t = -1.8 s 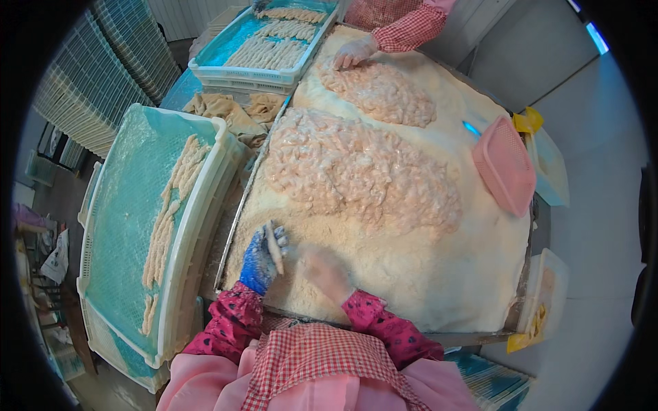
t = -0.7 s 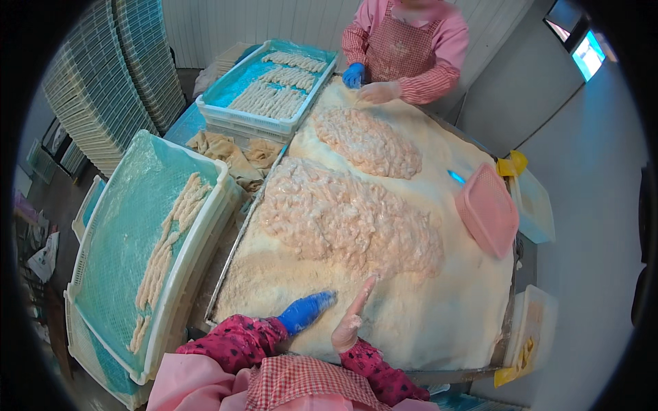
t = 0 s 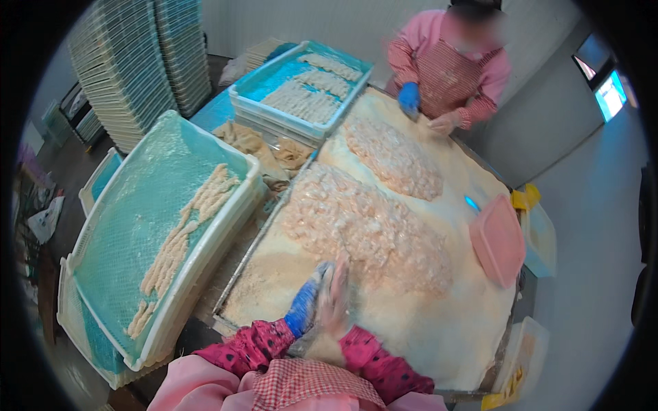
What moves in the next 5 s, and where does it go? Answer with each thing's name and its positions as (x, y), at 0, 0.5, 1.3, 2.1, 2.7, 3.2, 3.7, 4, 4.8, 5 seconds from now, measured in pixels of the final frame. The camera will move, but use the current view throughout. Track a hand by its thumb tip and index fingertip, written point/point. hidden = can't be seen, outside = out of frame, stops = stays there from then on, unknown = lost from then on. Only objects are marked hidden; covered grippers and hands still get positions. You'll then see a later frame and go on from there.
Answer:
breaded chicken strip: (263, 317) (118, 310) hidden hidden hidden hidden hidden hidden hidden hidden
breaded chicken strip: hidden hidden hidden hidden (321, 315) (338, 308) (345, 315) (291, 275) (194, 182) (197, 182)
left hand: (327, 288)/(332, 265) (109, 286)/(124, 277) (343, 322)/(349, 311) (362, 328)/(373, 325) (307, 325)/(318, 313) (329, 295)/(341, 291) (331, 300)/(346, 283) (330, 307)/(339, 290) (195, 160)/(203, 166) (202, 170)/(203, 161)
right hand: (322, 287)/(345, 257) (365, 212)/(366, 207) (382, 335)/(387, 327) (396, 315)/(402, 308) (381, 330)/(381, 323) (359, 319)/(361, 311) (337, 314)/(342, 291) (341, 309)/(351, 282) (376, 212)/(381, 204) (383, 214)/(389, 207)

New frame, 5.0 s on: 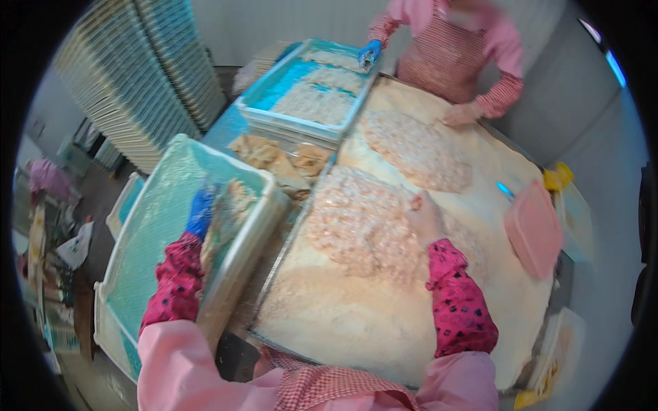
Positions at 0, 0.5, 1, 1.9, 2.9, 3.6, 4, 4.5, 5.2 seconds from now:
breaded chicken strip: (415, 202) (383, 302) (384, 336) (373, 325) hidden (189, 263) (189, 263) (189, 263) hidden
breaded chicken strip: hidden hidden hidden hidden (413, 269) (396, 327) (383, 326) (296, 264) (181, 270)
left hand: (215, 191)/(216, 181) (328, 310)/(326, 292) (370, 334)/(383, 321) (356, 309)/(375, 302) (191, 252)/(181, 231) (367, 331)/(375, 312) (383, 316)/(389, 307) (283, 255)/(301, 248) (172, 273)/(175, 261)
right hand: (407, 212)/(413, 205) (387, 332)/(391, 320) (385, 345)/(397, 322) (369, 324)/(382, 298) (409, 293)/(413, 282) (419, 338)/(424, 329) (393, 324)/(400, 302) (418, 221)/(419, 213) (425, 281)/(422, 276)

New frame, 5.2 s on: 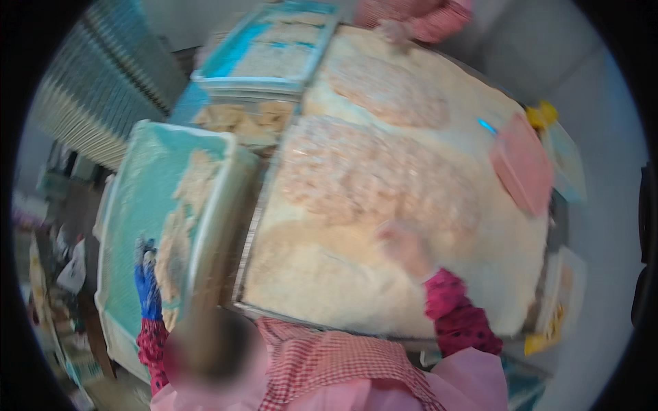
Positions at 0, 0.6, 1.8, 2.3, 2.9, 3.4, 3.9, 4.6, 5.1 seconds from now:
breaded chicken strip: (386, 236) (389, 284) (313, 266) (155, 312) (159, 320) (159, 320) (159, 320) hidden hidden
breaded chicken strip: hidden hidden hidden hidden (383, 254) (396, 281) (378, 280) (186, 165) (193, 173)
breaded chicken strip: hidden hidden hidden hidden hidden hidden hidden (421, 224) (387, 280)
left hand: (159, 253)/(162, 241) (363, 290)/(373, 272) (296, 251)/(314, 244) (143, 302)/(154, 292) (319, 270)/(313, 246) (374, 281)/(386, 269) (366, 262)/(381, 255) (165, 156)/(169, 147) (376, 286)/(383, 269)
right hand: (419, 223)/(415, 218) (408, 296)/(412, 282) (401, 222)/(410, 209) (414, 221)/(416, 210) (399, 287)/(412, 267) (424, 286)/(435, 274) (378, 273)/(394, 246) (408, 231)/(412, 223) (409, 288)/(410, 275)

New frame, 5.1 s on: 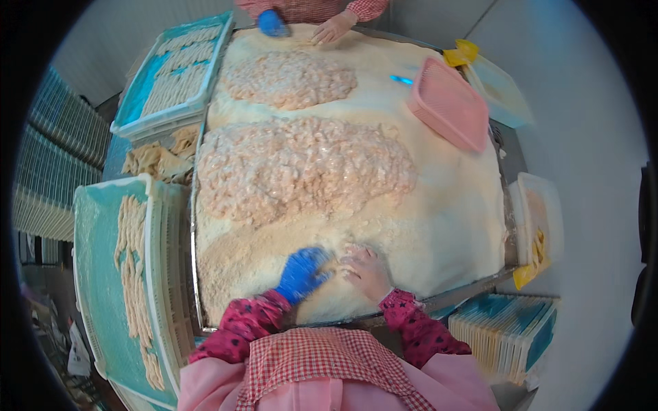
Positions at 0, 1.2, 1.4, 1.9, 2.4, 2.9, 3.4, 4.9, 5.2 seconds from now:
breaded chicken strip: (335, 263) (261, 244) (294, 266) (301, 253) (286, 263) (277, 268) (314, 252) (308, 276) (226, 323)
left hand: (326, 273)/(326, 253) (259, 248)/(259, 236) (282, 268)/(290, 254) (299, 259)/(299, 243) (272, 250)/(284, 247) (259, 246)/(278, 234) (302, 239)/(314, 221) (319, 274)/(323, 226) (273, 244)/(285, 214)
right hand: (361, 263)/(357, 251) (365, 235)/(362, 229) (343, 256)/(341, 250) (402, 236)/(401, 232) (347, 247)/(347, 243) (330, 268)/(329, 257) (309, 265)/(306, 237) (325, 295)/(333, 234) (292, 262)/(292, 211)

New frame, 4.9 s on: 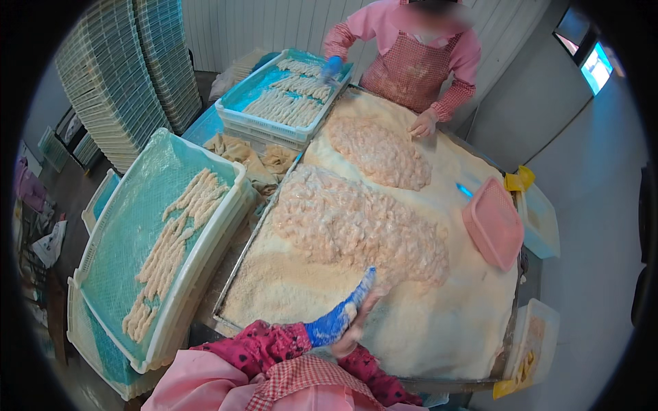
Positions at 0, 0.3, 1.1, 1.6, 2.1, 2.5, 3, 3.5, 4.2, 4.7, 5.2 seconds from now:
breaded chicken strip: (352, 310) (261, 319) (112, 302) (127, 308) (129, 309) (131, 311) hidden hidden hidden hidden hidden
breaded chicken strip: hidden hidden hidden (373, 193) (370, 252) (344, 297) (354, 298) (345, 305) (173, 168) (188, 185) (182, 182)
breaded chicken strip: hidden hidden hidden hidden hidden hidden hidden hidden hidden (396, 308) (367, 316)
left hand: (357, 314)/(371, 281) (327, 277)/(342, 260) (108, 285)/(129, 285) (125, 310)/(126, 296) (122, 323)/(120, 310) (306, 322)/(312, 286) (342, 305)/(348, 290) (333, 298)/(347, 280) (169, 163)/(184, 161) (219, 188)/(224, 174) (345, 328)/(359, 316)
right hand: (356, 331)/(379, 289) (338, 297)/(352, 260) (357, 201)/(357, 192) (371, 200)/(372, 193) (368, 254)/(369, 245) (373, 323)/(397, 302) (365, 315)/(379, 303) (340, 302)/(348, 277) (423, 282)/(430, 280) (392, 309)/(394, 307) (409, 271)/(418, 271)

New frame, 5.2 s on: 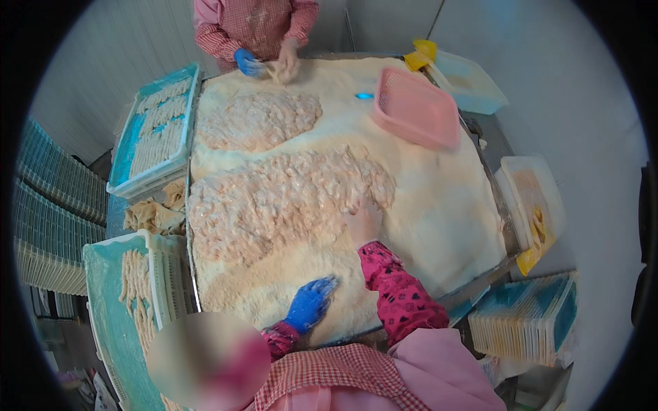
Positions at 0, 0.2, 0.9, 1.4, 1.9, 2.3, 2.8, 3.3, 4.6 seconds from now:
breaded chicken strip: (331, 284) (287, 300) (326, 275) (323, 269) (275, 291) (99, 343) (145, 365) (139, 346) (139, 346)
breaded chicken strip: hidden hidden hidden hidden hidden hidden (395, 192) (346, 267) (330, 282)
left hand: (327, 301)/(332, 283) (296, 308)/(297, 290) (314, 299)/(315, 276) (326, 272)/(328, 265) (269, 284)/(277, 271) (115, 341)/(118, 332) (127, 353)/(133, 345) (229, 332)/(211, 306) (314, 298)/(312, 282)
right hand: (354, 209)/(362, 204) (377, 205)/(379, 202) (348, 292)/(351, 272) (359, 260)/(366, 237) (367, 205)/(367, 199) (376, 201)/(381, 189) (388, 196)/(388, 189) (364, 275)/(364, 254) (354, 281)/(352, 264)

